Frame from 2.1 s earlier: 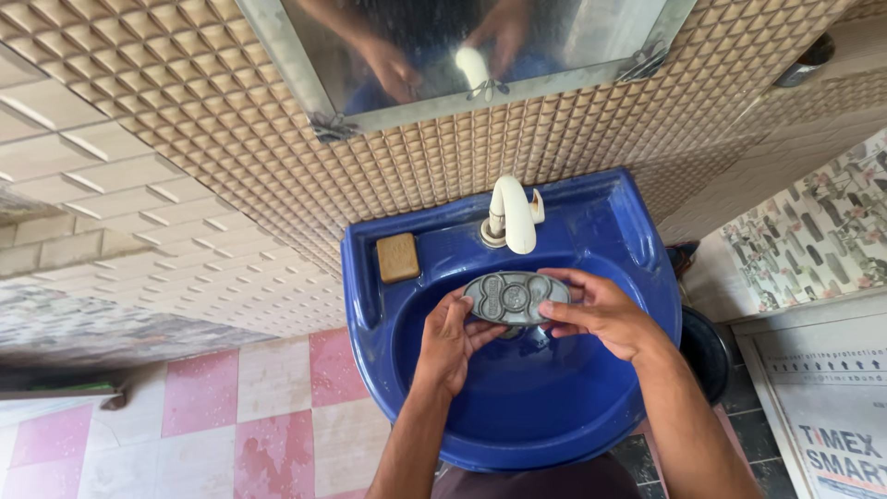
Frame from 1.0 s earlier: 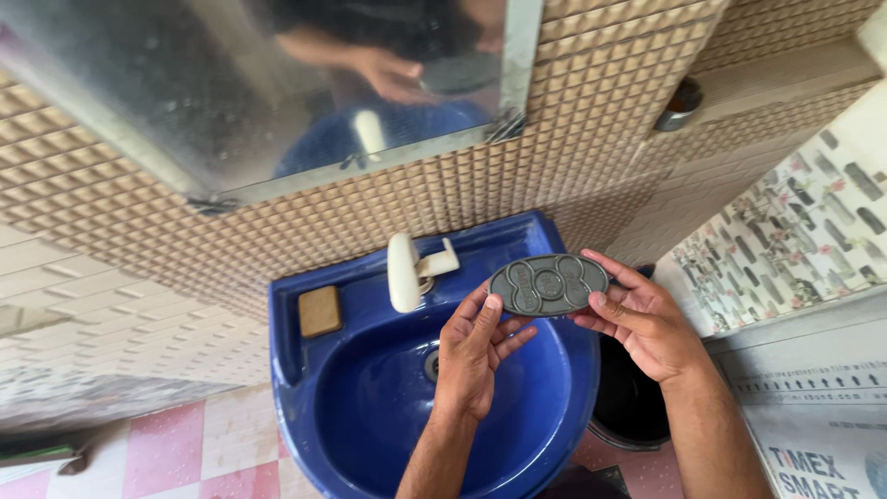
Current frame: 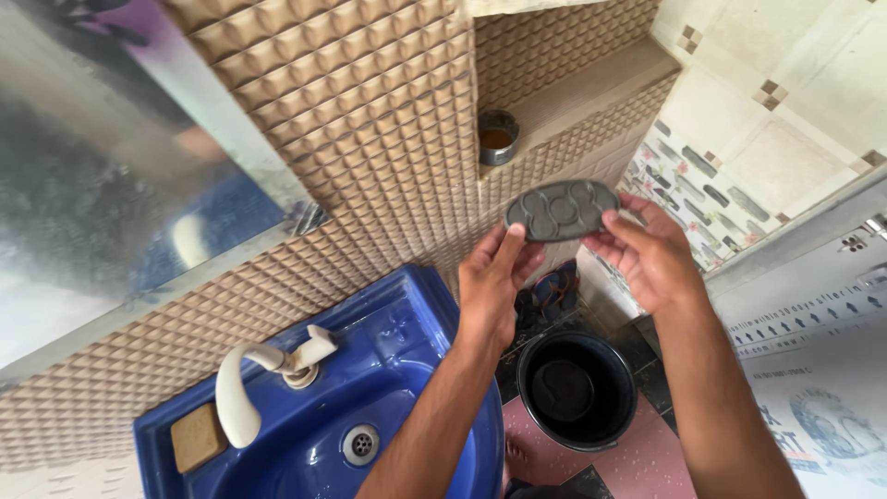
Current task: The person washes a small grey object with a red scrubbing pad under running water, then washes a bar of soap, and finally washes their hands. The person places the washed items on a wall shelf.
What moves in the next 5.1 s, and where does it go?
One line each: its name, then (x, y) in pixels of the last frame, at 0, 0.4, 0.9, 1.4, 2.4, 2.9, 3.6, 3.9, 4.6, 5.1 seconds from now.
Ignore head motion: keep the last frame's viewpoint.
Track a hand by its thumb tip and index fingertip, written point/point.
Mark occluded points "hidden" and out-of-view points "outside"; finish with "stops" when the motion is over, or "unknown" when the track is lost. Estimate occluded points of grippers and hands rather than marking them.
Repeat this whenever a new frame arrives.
grey oval scrub brush: (561, 211) (588, 131) (567, 109) (560, 101) (561, 91) (561, 91) hidden hidden hidden hidden
yellow-brown soap bar: (197, 437) (197, 437) (197, 437) (197, 437) (197, 437) (197, 437) (197, 437) (197, 437) (191, 440) (204, 453)
left hand: (515, 228)/(523, 220) (547, 151)/(542, 151) (535, 127)/(529, 132) (541, 129)/(534, 123) (569, 142)/(562, 127) (466, 258)/(471, 241) (287, 452)/(298, 435) (187, 478)/(179, 463) (144, 457)/(183, 445) (164, 460)/(195, 438)
right hand: (610, 214)/(609, 198) (630, 130)/(634, 119) (598, 107)/(606, 93) (582, 107)/(593, 89) (586, 108)/(599, 98) (538, 230)/(551, 222) (353, 406)/(357, 393) (246, 458)/(248, 434) (159, 470)/(208, 432) outside/(198, 450)

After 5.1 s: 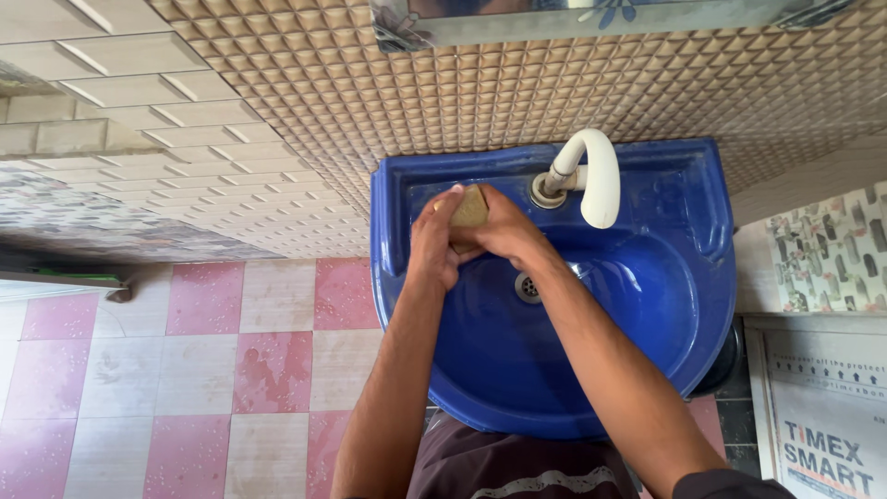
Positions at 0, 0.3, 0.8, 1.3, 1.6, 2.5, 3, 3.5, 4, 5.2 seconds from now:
yellow-brown soap bar: (468, 209) (498, 241) (545, 245) (568, 249) (574, 249) (551, 240) (558, 249) (559, 257) (551, 256) (572, 263)
white tap handle: (582, 177) (590, 170) (606, 157) (608, 168) (606, 172) (613, 170) stops
left hand: (455, 192)/(460, 192) (491, 199)/(498, 212) (556, 207)/(544, 228) (576, 210)/(581, 222) (575, 210)/(582, 215) (540, 219)/(560, 224) (547, 223)/(554, 230) (561, 222)/(568, 222) (563, 216)/(550, 228) (575, 232)/(564, 225)
right hand: (443, 233)/(458, 204) (512, 224)/(515, 206) (597, 158)/(601, 140) (604, 179)/(607, 155) (604, 187)/(606, 159) (552, 246)/(555, 212) (562, 234)/(566, 217) (556, 287)/(557, 228) (564, 251)/(558, 217) (583, 215)/(551, 234)

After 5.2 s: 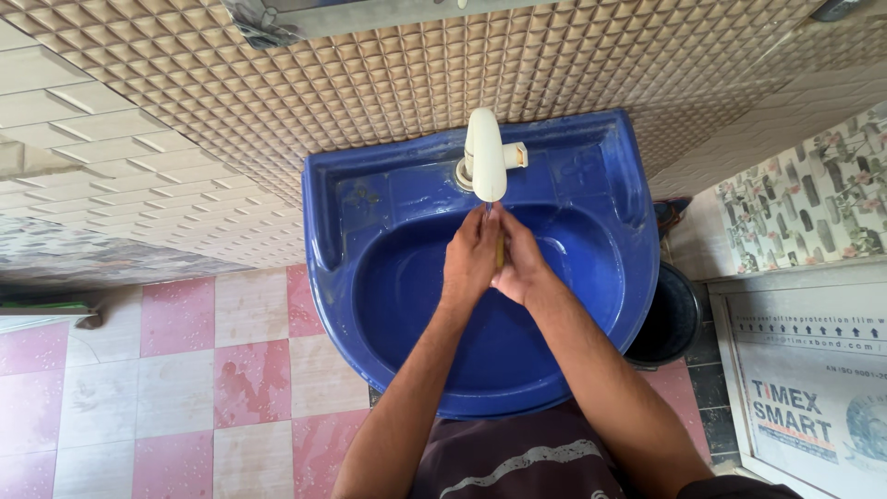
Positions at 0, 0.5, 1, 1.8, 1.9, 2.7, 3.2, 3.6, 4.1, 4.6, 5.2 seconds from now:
yellow-brown soap bar: (499, 249) (470, 241) (481, 246) (509, 256) (516, 250) (506, 265) (537, 250) (615, 224) (809, 181) outside outside
left hand: (491, 218)/(487, 213) (453, 207)/(474, 213) (466, 208)/(485, 215) (473, 237)/(491, 233) (474, 236)/(491, 235) (471, 289)/(447, 268) (502, 280)/(497, 250) (564, 234)/(564, 226) (650, 210)/(648, 202) (774, 178)/(768, 173) outside
right hand: (501, 202)/(473, 223) (517, 179)/(524, 149) (517, 143)/(515, 122) (498, 225)/(500, 219) (488, 239)/(502, 234) (506, 292)/(495, 254) (509, 280)/(507, 241) (549, 267)/(549, 218) (657, 236)/(661, 174) (793, 197)/(813, 145) outside

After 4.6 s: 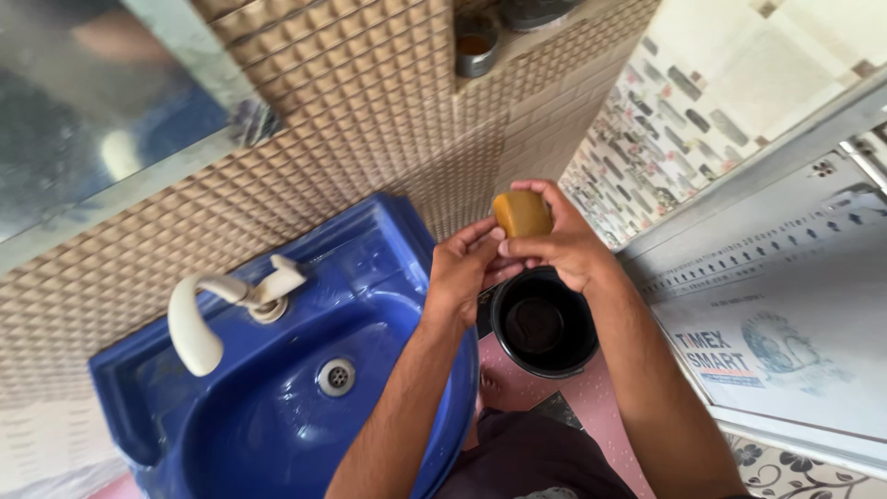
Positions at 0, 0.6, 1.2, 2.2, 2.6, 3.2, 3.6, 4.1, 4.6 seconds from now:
yellow-brown soap bar: (523, 215) (643, 44) outside outside outside outside hidden hidden hidden
white tap handle: (286, 276) (286, 276) (286, 276) (286, 276) (286, 276) (286, 276) (287, 288) (269, 298) (265, 305)
left hand: (496, 231)/(501, 220) (577, 102)/(599, 102) (598, 62)/(611, 58) (584, 68)/(598, 56) (530, 122)/(549, 119) (376, 275)/(394, 271) (260, 343)/(272, 328) (233, 369)/(252, 350) (241, 354)/(266, 339)
right hand: (507, 248)/(516, 189) (583, 111)/(601, 55) (602, 60)/(621, 32) (632, 50)/(627, 50) (599, 107)/(586, 122) (424, 254)/(415, 272) (281, 288)/(282, 252) (270, 299)/(264, 287) (267, 309)/(260, 295)

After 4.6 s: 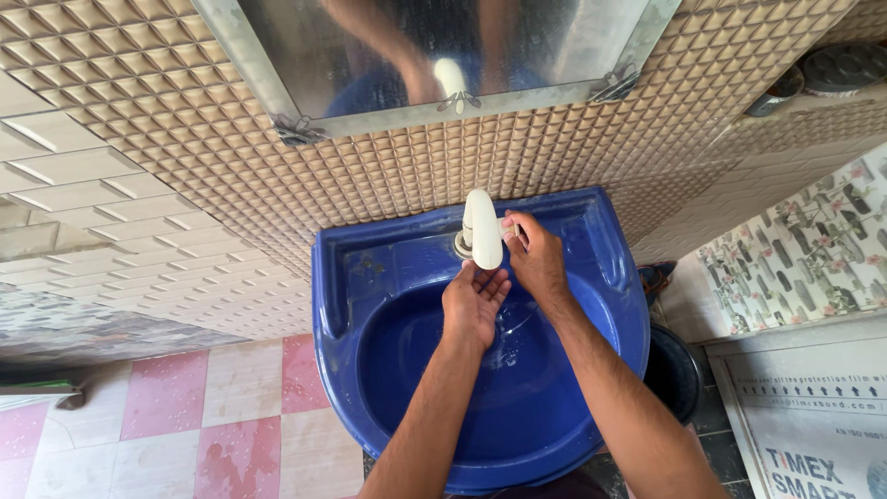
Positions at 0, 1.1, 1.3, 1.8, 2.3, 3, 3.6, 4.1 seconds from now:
left hand: (466, 263)/(483, 260) (477, 270)/(495, 269) (476, 285)/(484, 277) (427, 301)/(433, 293) (412, 274)/(372, 259) (397, 272)/(360, 256) (405, 296)/(374, 272) (396, 301)/(371, 276)
right hand: (508, 233)/(508, 219) (519, 233)/(521, 224) (523, 277)/(505, 279) (474, 293)/(475, 302) (433, 260)/(419, 256) (476, 277)/(480, 281) (467, 263)/(453, 262) (483, 274)/(484, 273)

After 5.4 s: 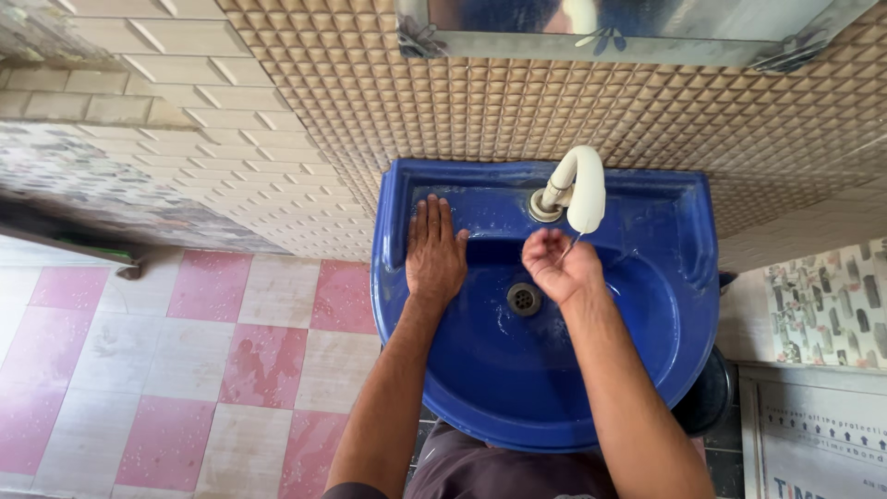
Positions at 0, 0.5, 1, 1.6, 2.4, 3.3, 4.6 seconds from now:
left hand: (464, 230)/(441, 200) (445, 236)/(431, 199) (458, 231)/(431, 200) (467, 222)/(440, 190) (404, 316)/(401, 265) (502, 216)/(492, 197) (522, 190)/(535, 191)
right hand: (555, 230)/(555, 232) (463, 202)/(446, 199) (549, 221)/(540, 219) (550, 231)/(553, 232) (485, 220)/(464, 221) (562, 239)/(565, 241) (561, 221)/(558, 223)

